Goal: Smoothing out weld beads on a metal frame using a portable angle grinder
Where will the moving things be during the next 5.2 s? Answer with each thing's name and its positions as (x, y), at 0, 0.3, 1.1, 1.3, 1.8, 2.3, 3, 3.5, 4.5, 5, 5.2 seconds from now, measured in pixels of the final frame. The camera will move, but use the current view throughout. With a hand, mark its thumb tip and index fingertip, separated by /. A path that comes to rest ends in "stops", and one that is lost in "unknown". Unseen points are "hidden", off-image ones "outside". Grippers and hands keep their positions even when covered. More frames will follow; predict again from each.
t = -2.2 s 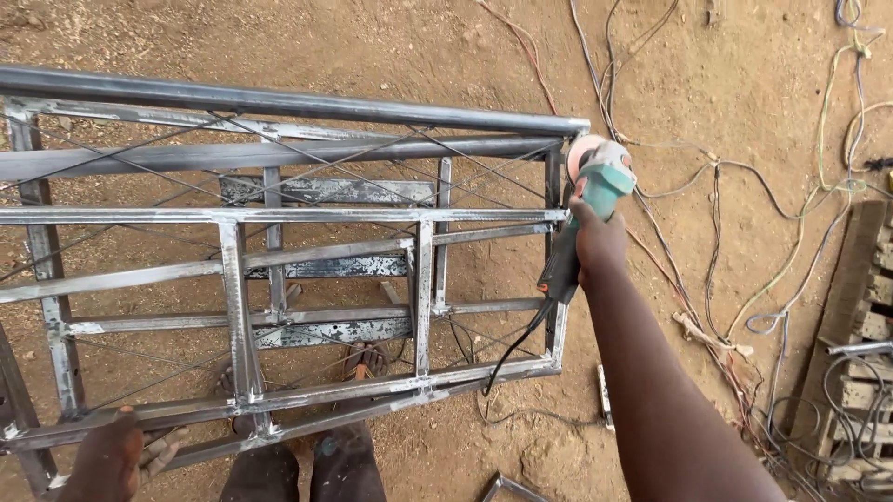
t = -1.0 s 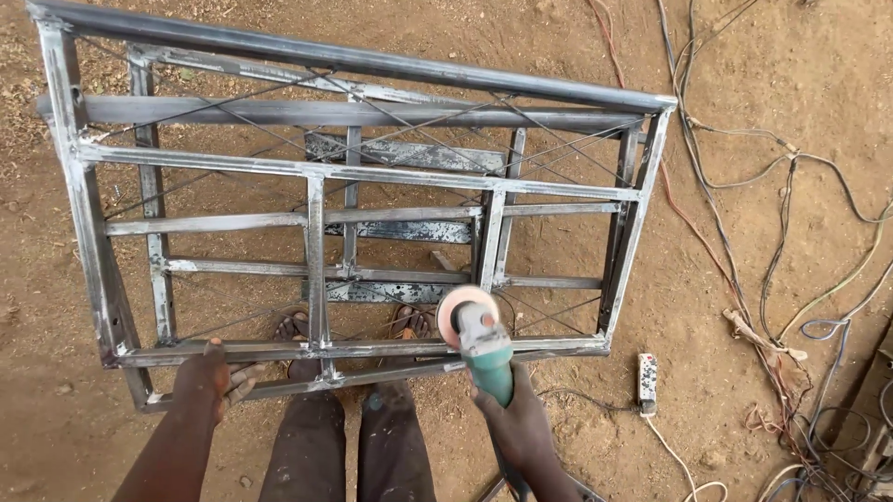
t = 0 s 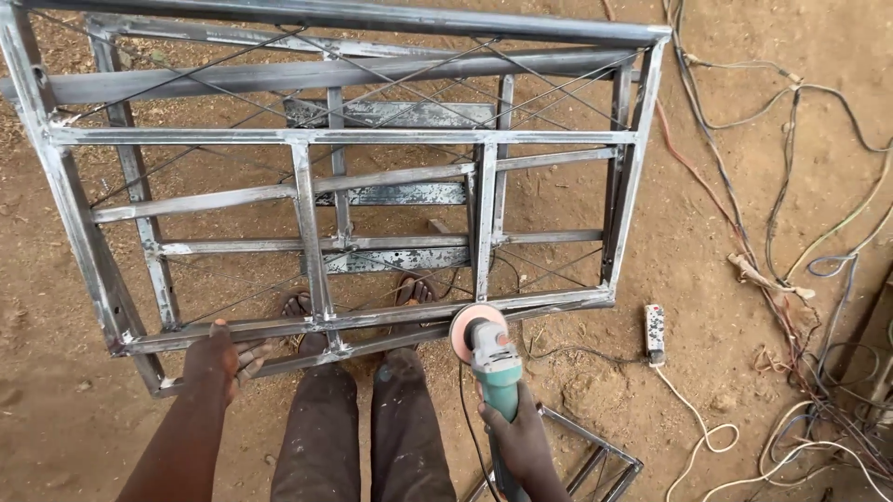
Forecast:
teal angle grinder: (498, 383) (493, 385) (483, 393) (437, 390) (382, 398) (323, 223) (456, 376) (549, 373) hidden hidden hidden
welded steel frame with round top rail: (377, 174) (380, 174) (391, 172) (392, 172) (393, 172) (387, 172) (397, 167) (392, 173) (390, 177) (387, 189) (378, 199)
left hand: (220, 319)/(227, 337) (222, 321)/(236, 339) (229, 320)/(246, 348) (229, 324)/(236, 348) (184, 333)/(214, 349) (188, 319)/(219, 358) (184, 326)/(215, 355) (257, 278)/(244, 297) (378, 23)/(364, 12) (319, 67)/(297, 50) (237, 49)/(220, 6)
right hand: (483, 405)/(500, 389) (476, 410)/(497, 389) (457, 414)/(481, 411) (417, 419)/(443, 398) (377, 430)/(395, 398) (309, 267)/(343, 230) (438, 401)/(464, 387) (518, 389)/(535, 394) unknown

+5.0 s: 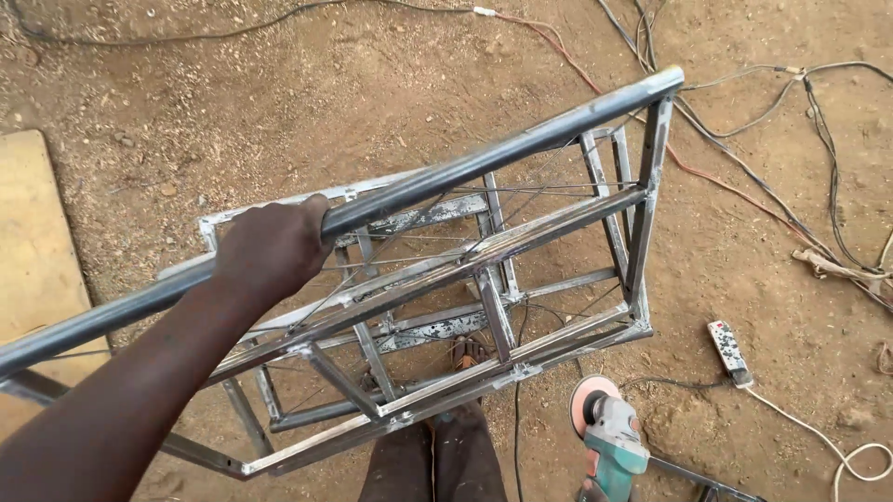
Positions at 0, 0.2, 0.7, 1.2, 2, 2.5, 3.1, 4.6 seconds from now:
teal angle grinder: hidden hidden (550, 487) (538, 445) outside outside outside outside
welded steel frame with round top rail: (391, 300) (364, 328) (370, 310) (393, 306) (157, 465) outside hidden hidden
left hand: (326, 241)/(313, 231) (265, 282)/(257, 258) (299, 318)/(266, 320) (309, 354)/(282, 312) outside/(30, 500) outside unknown

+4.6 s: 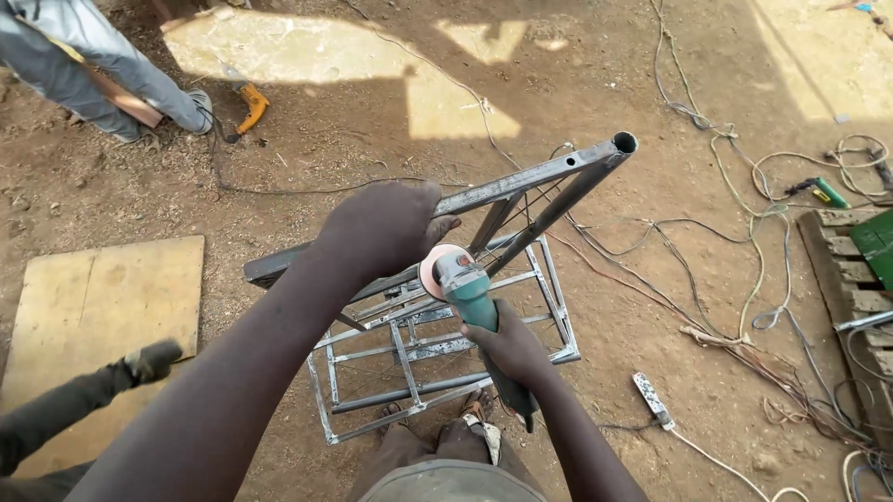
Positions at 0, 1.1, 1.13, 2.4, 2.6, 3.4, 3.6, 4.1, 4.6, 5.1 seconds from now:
teal angle grinder: (474, 307) (449, 324) (449, 320) (416, 323) (405, 314) (383, 322) (403, 309) (350, 315) (364, 302) (346, 303)
welded steel frame with round top rail: (426, 258) (448, 304) (448, 300) (435, 268) (413, 261) (413, 255) (415, 244) (406, 256) (417, 255) (404, 249)
left hand: (453, 222)/(426, 217) (458, 262)/(423, 248) (458, 261)/(423, 246) (459, 221)/(438, 204) (436, 210)/(420, 196) (449, 195)/(425, 185) (445, 197)/(418, 180) (446, 196)/(422, 181) (459, 196)/(437, 184) (450, 188)/(422, 173)
right hand: (462, 333)/(480, 311) (433, 325)/(453, 321) (436, 322)/(455, 320) (385, 327)/(416, 322) (381, 319)/(411, 320) (365, 327)/(395, 329) (383, 315)/(416, 313) (332, 327)/(365, 307) (344, 312)/(379, 295) (327, 320)/(356, 302)

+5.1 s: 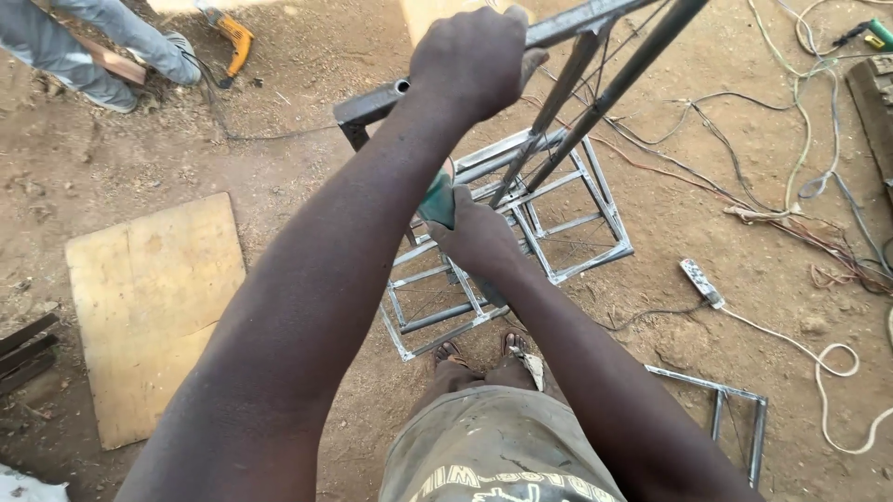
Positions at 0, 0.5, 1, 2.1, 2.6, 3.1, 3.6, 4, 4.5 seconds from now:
teal angle grinder: (441, 206) (449, 190) (511, 224) (508, 227) (492, 200) (488, 211) (489, 207) (491, 198) (459, 228)
welded steel frame with round top rail: (495, 137) (495, 130) (491, 110) (493, 125) (491, 129) (482, 126) stops
left hand: (547, 52)/(508, 42) (543, 47)/(507, 36) (532, 33)/(496, 33) (507, 134)/(474, 147) (509, 129)/(472, 157) (500, 130)/(467, 152) (496, 127)/(465, 148) stops
right hand: (428, 226)/(448, 206) (442, 213)/(464, 198) (499, 243)/(521, 240) (502, 235)/(520, 227) (485, 204)/(498, 203) (477, 211)/(495, 217) (483, 209)/(498, 214) (482, 199)/(498, 205) (455, 240)/(468, 228)

